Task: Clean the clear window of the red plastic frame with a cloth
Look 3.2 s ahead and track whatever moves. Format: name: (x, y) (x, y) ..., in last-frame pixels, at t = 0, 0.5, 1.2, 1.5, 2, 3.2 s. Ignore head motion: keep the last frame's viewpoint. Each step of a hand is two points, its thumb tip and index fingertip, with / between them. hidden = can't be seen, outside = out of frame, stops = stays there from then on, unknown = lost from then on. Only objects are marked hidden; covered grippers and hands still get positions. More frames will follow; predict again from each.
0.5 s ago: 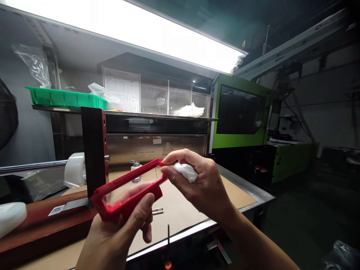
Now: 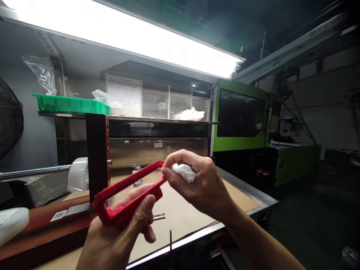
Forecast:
red plastic frame with clear window: (130, 193) (135, 175) (134, 170) (137, 166) (146, 98) (147, 60)
white cloth: (184, 172) (169, 198) (183, 182) (183, 179) (178, 160) (188, 143)
left hand: (154, 197)/(152, 187) (150, 180)/(153, 196) (139, 176)/(142, 175) (142, 173)/(146, 174) (162, 111)/(159, 128) (162, 79)/(162, 91)
right hand: (162, 173)/(164, 175) (154, 191)/(153, 191) (157, 153)/(156, 161) (161, 147)/(160, 157) (162, 109)/(174, 128) (159, 96)/(177, 107)

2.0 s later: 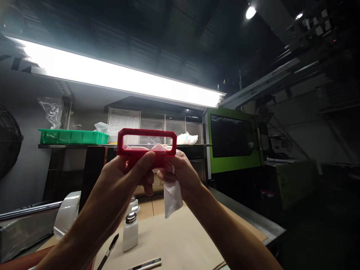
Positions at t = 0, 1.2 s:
red plastic frame with clear window: (147, 145) (148, 122)
white cloth: (172, 195) (180, 178)
left hand: (158, 154)/(156, 166) (158, 137)/(159, 142)
right hand: (158, 153)/(168, 165) (157, 143)/(170, 148)

